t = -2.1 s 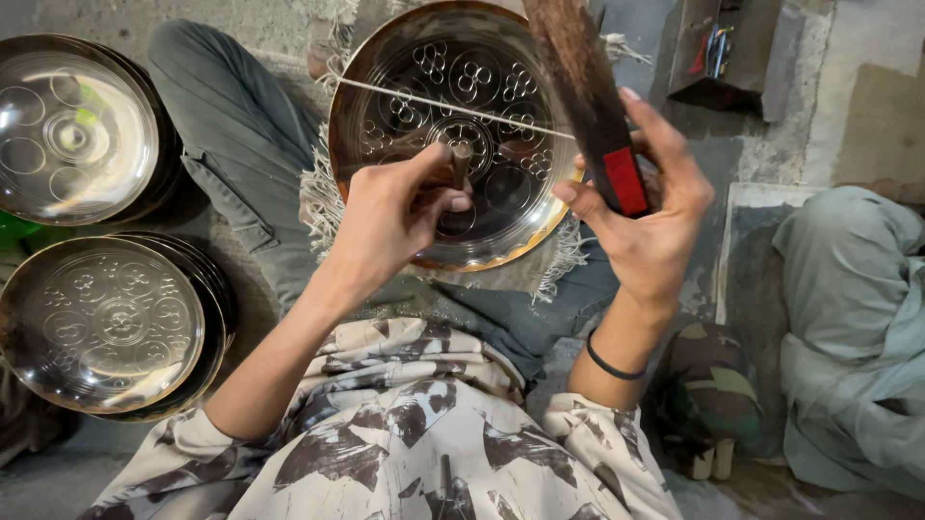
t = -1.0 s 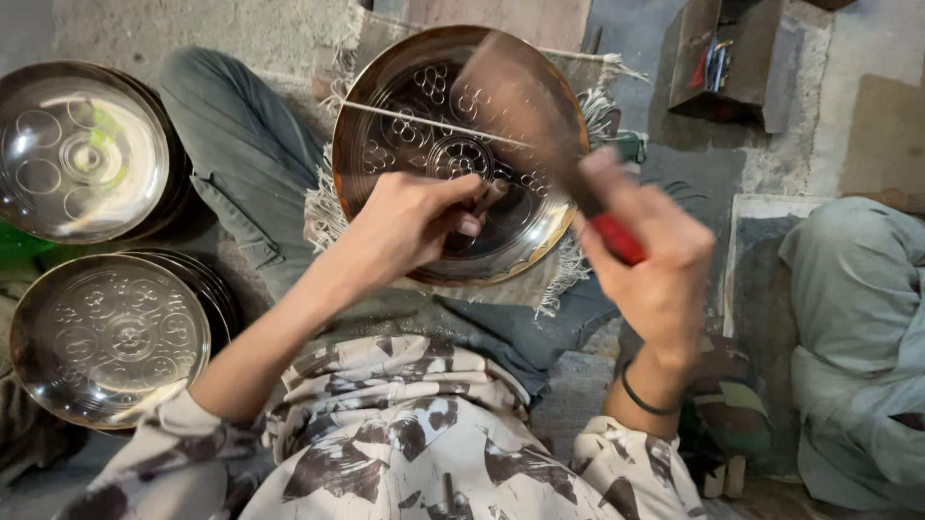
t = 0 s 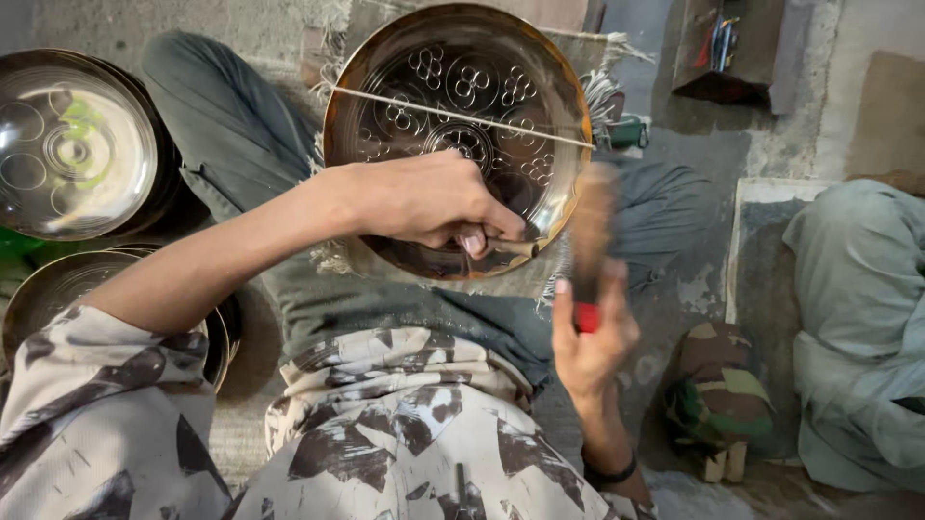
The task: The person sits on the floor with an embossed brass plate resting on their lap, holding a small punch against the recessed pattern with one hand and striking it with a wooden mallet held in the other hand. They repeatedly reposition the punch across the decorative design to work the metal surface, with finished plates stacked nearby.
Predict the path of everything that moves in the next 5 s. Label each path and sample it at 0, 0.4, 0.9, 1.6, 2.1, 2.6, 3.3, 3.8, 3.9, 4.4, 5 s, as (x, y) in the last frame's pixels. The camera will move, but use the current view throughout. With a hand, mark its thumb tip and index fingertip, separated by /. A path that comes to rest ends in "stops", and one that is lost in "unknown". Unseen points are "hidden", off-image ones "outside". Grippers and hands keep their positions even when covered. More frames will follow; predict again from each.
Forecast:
wooden mallet with red tape: (591, 246) (615, 242) (629, 227) (568, 210) (576, 117) (484, 104) (437, 88) (443, 72) (452, 63) (435, 101) (503, 103)
small metal punch: (509, 246) (524, 201) (524, 231) (515, 194) (493, 173) (454, 167) (442, 162) (439, 161) (438, 161) (446, 161) (466, 163)
left hand: (473, 247)/(506, 240) (464, 201)/(519, 197) (482, 226)/(522, 221) (456, 207)/(531, 186) (472, 199)/(486, 172) (440, 201)/(460, 164) (437, 189)/(442, 169) (448, 187)/(438, 155) (450, 187)/(439, 149) (446, 188)/(451, 158) (433, 201)/(459, 172)
right hand: (571, 288)/(629, 259) (563, 293)/(632, 259) (570, 265)/(642, 240) (567, 264)/(604, 208) (590, 190)/(645, 123) (542, 174)/(513, 109) (500, 166)/(495, 70) (531, 146)/(526, 54) (529, 133)/(542, 45) (534, 158)/(481, 68) (558, 182)/(539, 94)

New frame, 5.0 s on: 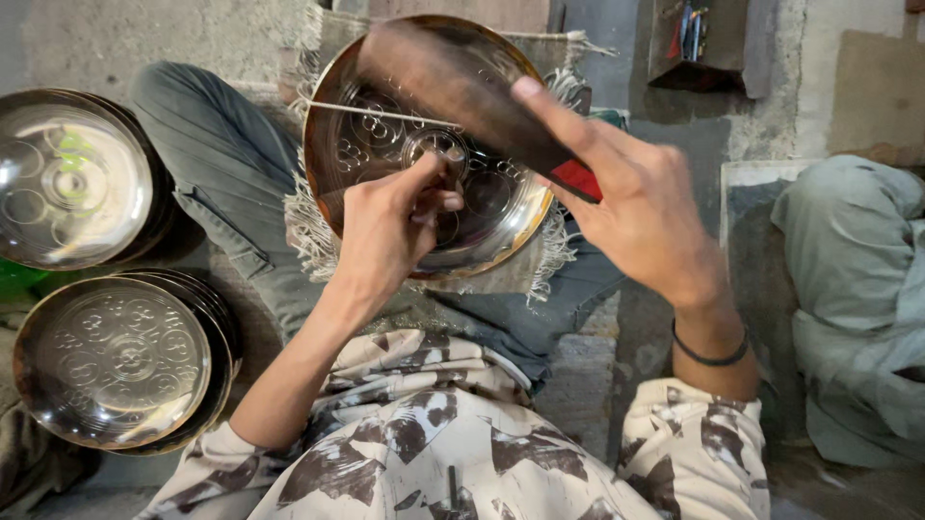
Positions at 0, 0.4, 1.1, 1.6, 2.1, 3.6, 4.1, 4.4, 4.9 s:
wooden mallet with red tape: (477, 107) (492, 119) (607, 208) (601, 225) (595, 137) (392, 139) (460, 164) (500, 173) (610, 193)
small metal punch: (449, 168) (475, 174) (502, 212) (506, 233) (442, 186) (411, 191) (427, 199) (443, 199) (493, 206)
left hand: (421, 207)/(444, 177) (428, 215)/(470, 178) (475, 219)/(503, 204) (474, 238)/(518, 227) (425, 213)/(446, 174) (423, 204)/(412, 173) (427, 210)/(434, 187) (434, 213)/(449, 186) (434, 241)/(489, 195)
right hand: (538, 179)/(508, 95) (535, 196)/(562, 103) (570, 252)/(644, 206) (549, 265)/(605, 231) (545, 211)/(595, 177) (507, 178)/(439, 93) (575, 188)/(483, 125) (587, 207)/(530, 133) (591, 249)/(643, 188)

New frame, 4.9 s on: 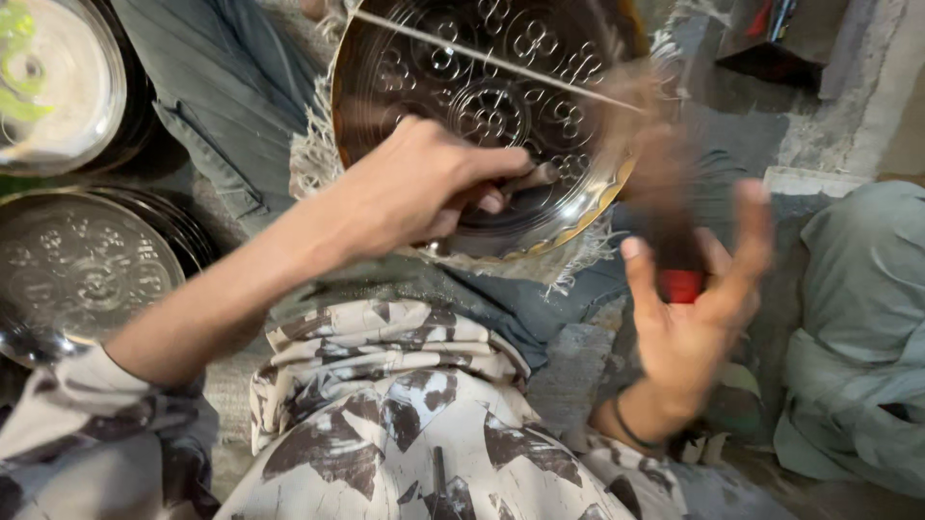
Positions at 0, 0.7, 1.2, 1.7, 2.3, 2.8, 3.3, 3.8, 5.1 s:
wooden mallet with red tape: (662, 188) (727, 276) (668, 193) (525, 103) (559, 113) (754, 254) (707, 205) (661, 215) (575, 144)
small metal punch: (526, 179) (538, 228) (475, 159) (464, 158) (420, 148) (554, 170) (554, 208) (553, 209) (524, 167)
left hand: (452, 208)/(524, 166) (492, 226)/(553, 222) (458, 175)/(488, 139) (439, 190)/(467, 153) (425, 163)/(421, 132) (505, 198)/(533, 163) (512, 202)/(575, 197) (516, 203)/(563, 194) (457, 183)/(531, 147)
right hand: (623, 245)/(704, 190) (613, 278)/(715, 277) (610, 246)/(701, 212) (613, 179)/(619, 113) (600, 185)/(643, 104) (648, 268)/(695, 225) (599, 279)/(705, 257) (587, 256)/(669, 238) (591, 226)/(698, 178)

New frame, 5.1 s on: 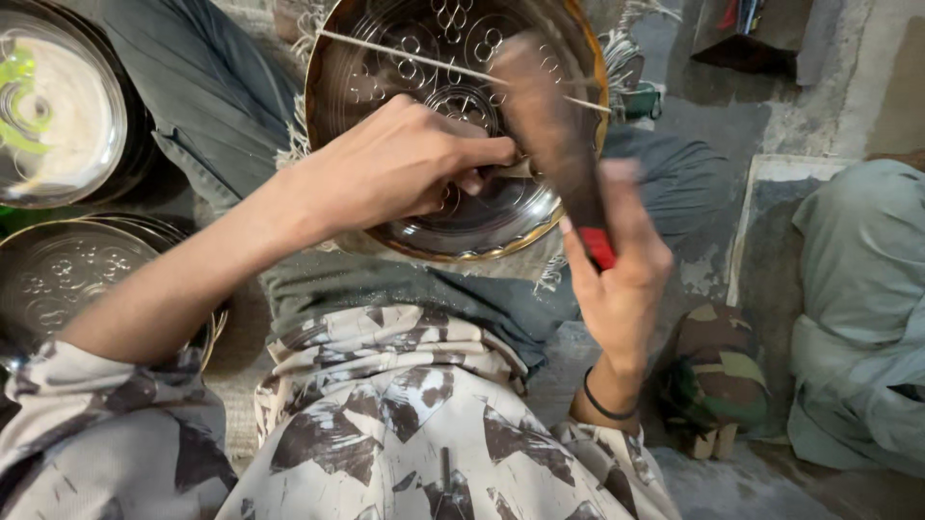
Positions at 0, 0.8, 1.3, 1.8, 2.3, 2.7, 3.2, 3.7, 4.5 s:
wooden mallet with red tape: (556, 144) (658, 82) (509, 42) (435, 90) (425, 87) (409, 76) (680, 110) (647, 115) (717, 125)
small metal punch: (506, 169) (484, 136) (460, 124) (431, 140) (426, 142) (421, 145) (207, 61) (283, 37) (398, 104)
left hand: (443, 189)/(511, 150) (442, 165)/(468, 138) (432, 170)/(449, 127) (424, 171)/(431, 130) (425, 171)/(424, 139) (420, 169)/(420, 142) (254, 74)/(213, 50) (304, 72)/(293, 21) (412, 136)/(410, 87)
right hand: (578, 223)/(678, 169) (595, 161)/(617, 139) (557, 143)/(530, 53) (551, 151)/(490, 78) (520, 136)/(454, 69) (535, 117)/(448, 48) (577, 193)/(645, 167) (573, 182)/(624, 164) (635, 208)/(660, 179)

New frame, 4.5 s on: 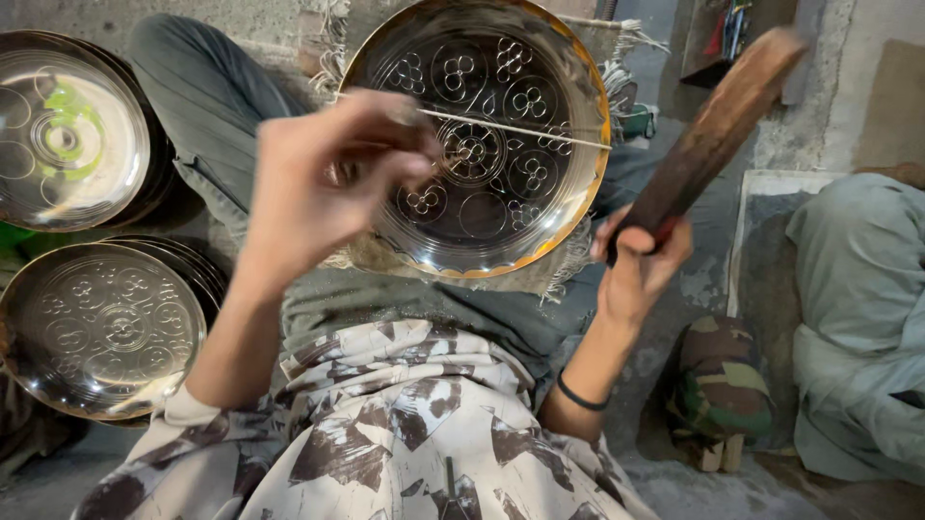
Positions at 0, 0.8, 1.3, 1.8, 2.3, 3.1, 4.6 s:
wooden mallet with red tape: (708, 144) (698, 154) (604, 147) (576, 126) (699, 99) (634, 131) (530, 119)
small metal punch: (409, 130) (557, 173) (556, 166) (537, 146) (542, 140) (511, 158) (500, 155)
left hand: (422, 158)/(420, 114) (523, 182)/(571, 157) (498, 178)/(540, 160) (472, 185)/(530, 132) (479, 184)/(524, 139) (483, 188)/(516, 150) (485, 181)/(502, 151)
right hand: (633, 223)/(656, 195) (627, 224)/(702, 192) (617, 207)/(667, 168) (627, 191)/(644, 132) (637, 155)/(719, 88) (589, 225)/(680, 170) (589, 188)/(577, 107)

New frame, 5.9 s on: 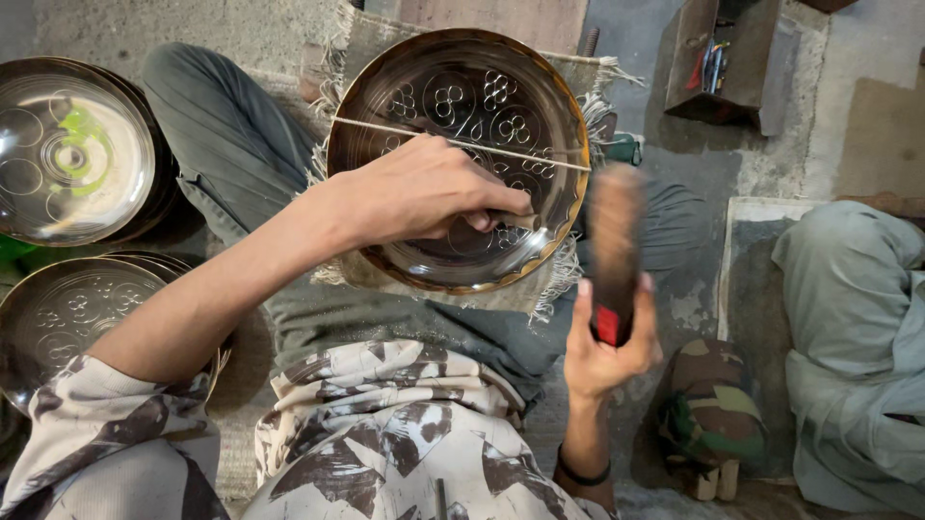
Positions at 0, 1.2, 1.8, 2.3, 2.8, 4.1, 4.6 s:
wooden mallet with red tape: (614, 254) (525, 120) (440, 90) (413, 66) (431, 104) (503, 48) (492, 115)
small metal punch: (515, 220) (472, 169) (437, 162) (433, 163) (419, 161) (439, 159) (467, 163)
left hand: (469, 224)/(523, 208) (459, 197)/(470, 167) (418, 195)/(439, 153) (421, 205)/(430, 156) (426, 183)/(422, 156) (425, 191)/(438, 162) (444, 190)/(458, 167)
right hand: (587, 287)/(648, 276) (567, 195)/(567, 131) (553, 177)/(487, 97) (540, 164)/(455, 93) (523, 148)/(487, 56) (553, 144)/(523, 32) (568, 189)/(553, 106)

